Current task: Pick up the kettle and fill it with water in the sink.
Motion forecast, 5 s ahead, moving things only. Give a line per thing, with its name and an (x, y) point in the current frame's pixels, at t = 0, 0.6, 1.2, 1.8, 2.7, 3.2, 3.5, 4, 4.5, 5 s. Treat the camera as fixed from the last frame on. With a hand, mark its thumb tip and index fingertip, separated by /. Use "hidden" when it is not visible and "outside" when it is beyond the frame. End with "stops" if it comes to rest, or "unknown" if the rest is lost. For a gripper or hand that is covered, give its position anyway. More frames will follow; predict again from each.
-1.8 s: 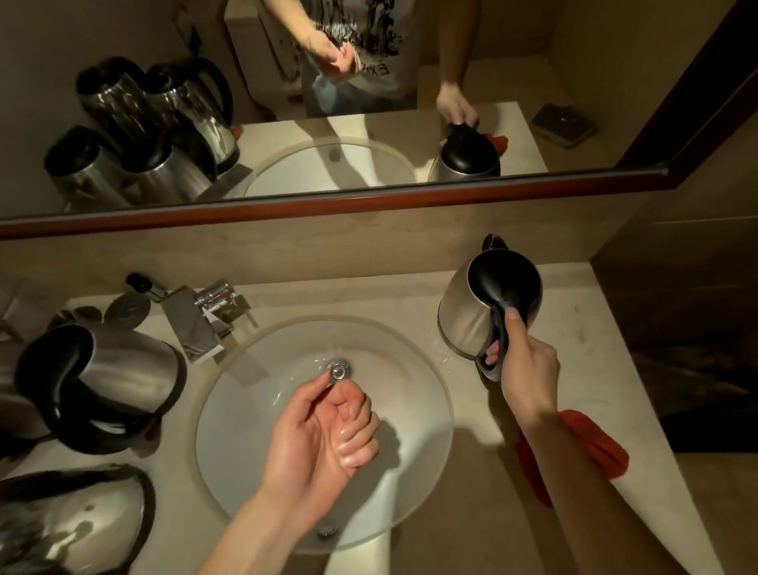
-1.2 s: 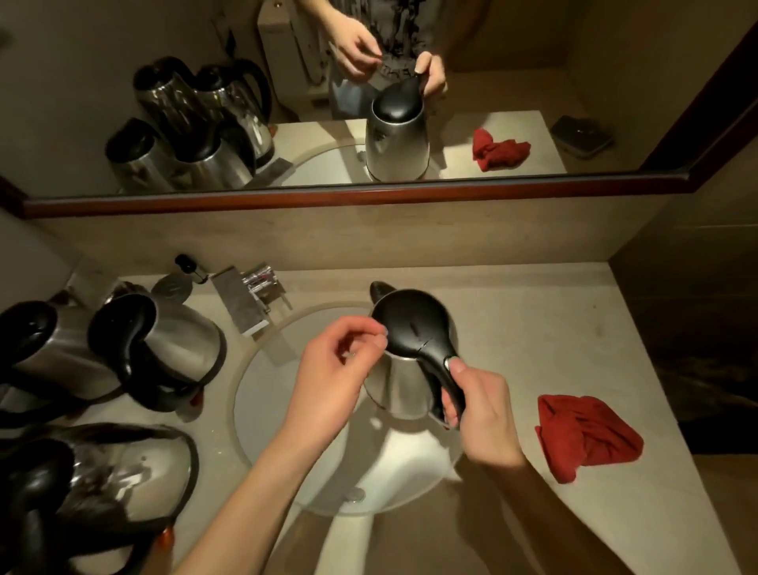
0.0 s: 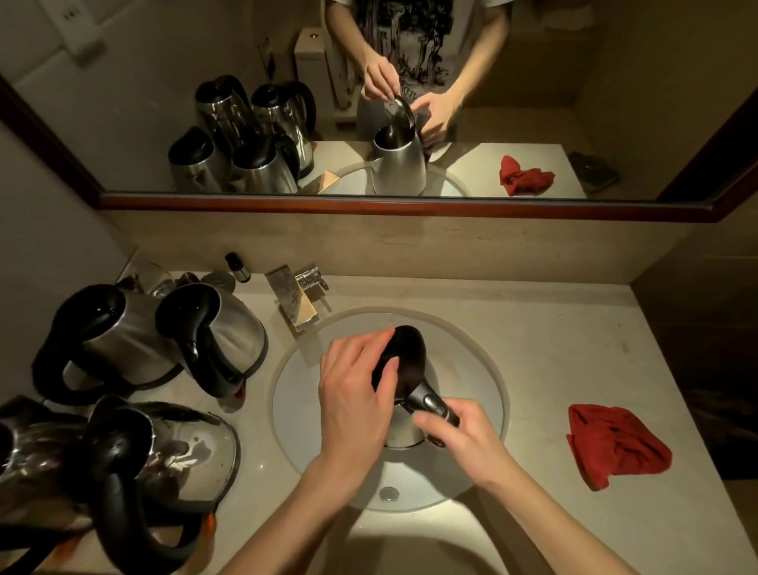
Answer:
steel kettle with black lid and handle: (403, 394) (346, 370) (332, 360) stops
chrome faucet handle: (311, 282) (319, 281) (321, 285) (325, 286) stops
left hand: (391, 358)/(388, 330) (327, 278)/(329, 274) (329, 288)/(331, 283) (329, 286)/(333, 283) (334, 282)/(329, 285) (333, 281)/(327, 288) (333, 281)/(328, 287) (333, 281)/(335, 276) stops
right hand: (413, 414)/(443, 438) (362, 396)/(378, 397) (362, 388)/(373, 389) stops

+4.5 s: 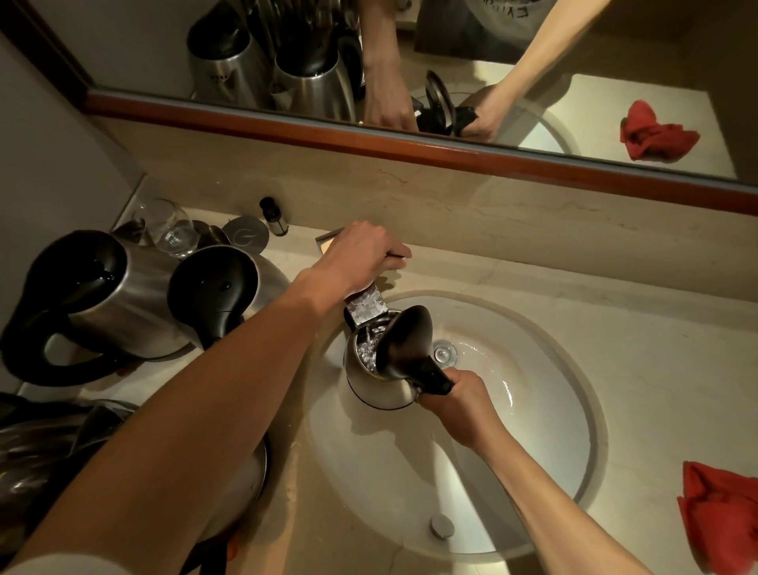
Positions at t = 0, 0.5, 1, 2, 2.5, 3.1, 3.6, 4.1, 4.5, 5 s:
right hand: (422, 403)/(441, 403) (422, 402)/(440, 400) (424, 397)/(445, 401) (424, 398)/(441, 396) (424, 398)/(446, 395) (422, 399)/(447, 401) (421, 397)/(442, 403) (423, 396)/(440, 400) (421, 392)/(440, 401) (403, 374)/(437, 398)

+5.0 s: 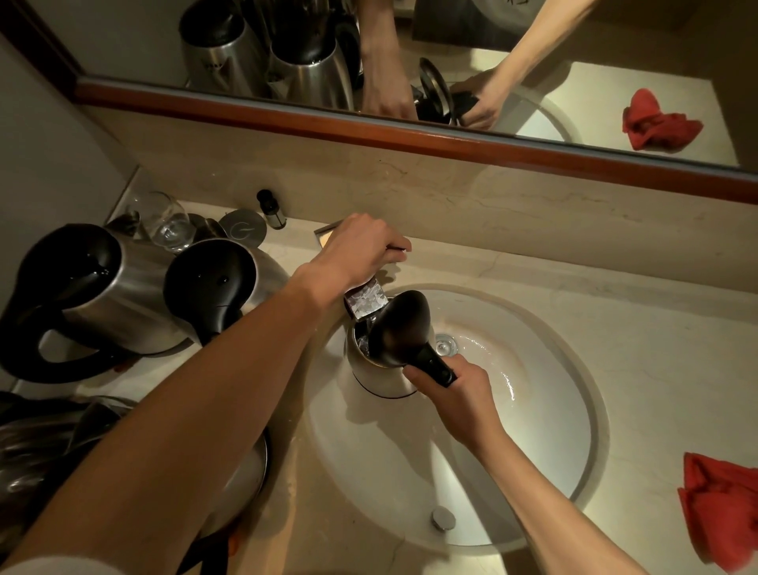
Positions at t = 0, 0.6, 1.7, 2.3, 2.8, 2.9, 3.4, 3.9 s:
right hand: (404, 368)/(438, 392) (418, 361)/(439, 389) (420, 361)/(436, 386) (421, 362)/(438, 389) stops

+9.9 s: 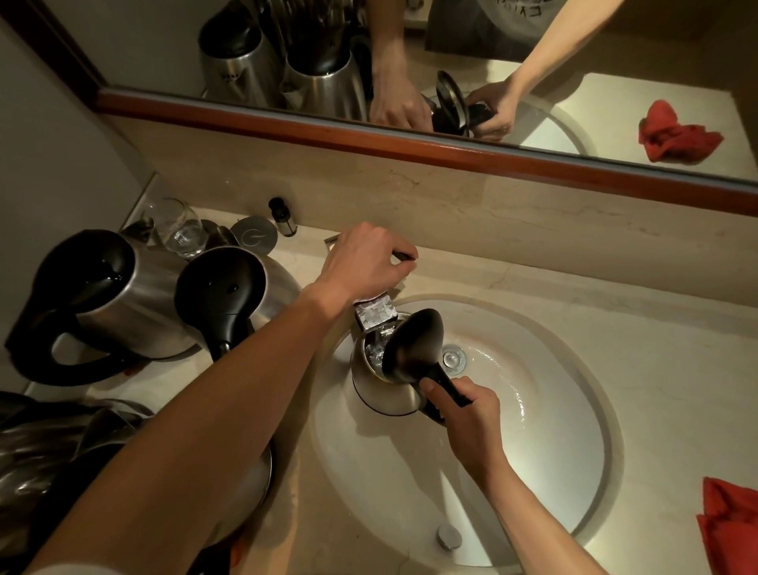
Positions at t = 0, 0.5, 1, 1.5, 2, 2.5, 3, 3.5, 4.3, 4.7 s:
right hand: (425, 384)/(442, 414) (423, 382)/(444, 412) (426, 382)/(445, 411) (426, 375)/(445, 408) (432, 371)/(457, 405) stops

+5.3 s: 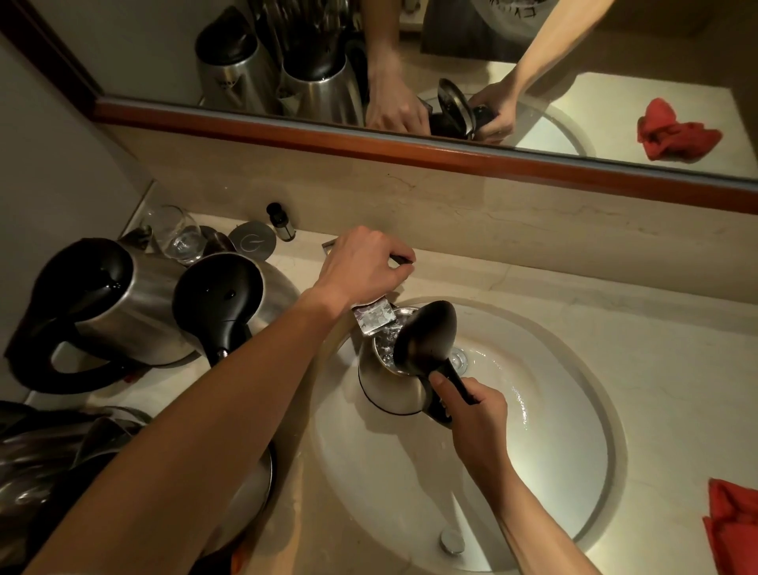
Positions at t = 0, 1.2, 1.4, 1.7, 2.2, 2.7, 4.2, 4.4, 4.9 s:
right hand: (431, 377)/(455, 414) (433, 380)/(455, 409) (427, 379)/(454, 410) (434, 383)/(453, 413) (456, 362)/(466, 403) (457, 386)/(461, 409) (432, 370)/(453, 406) (425, 375)/(455, 407) (427, 377)/(453, 408)

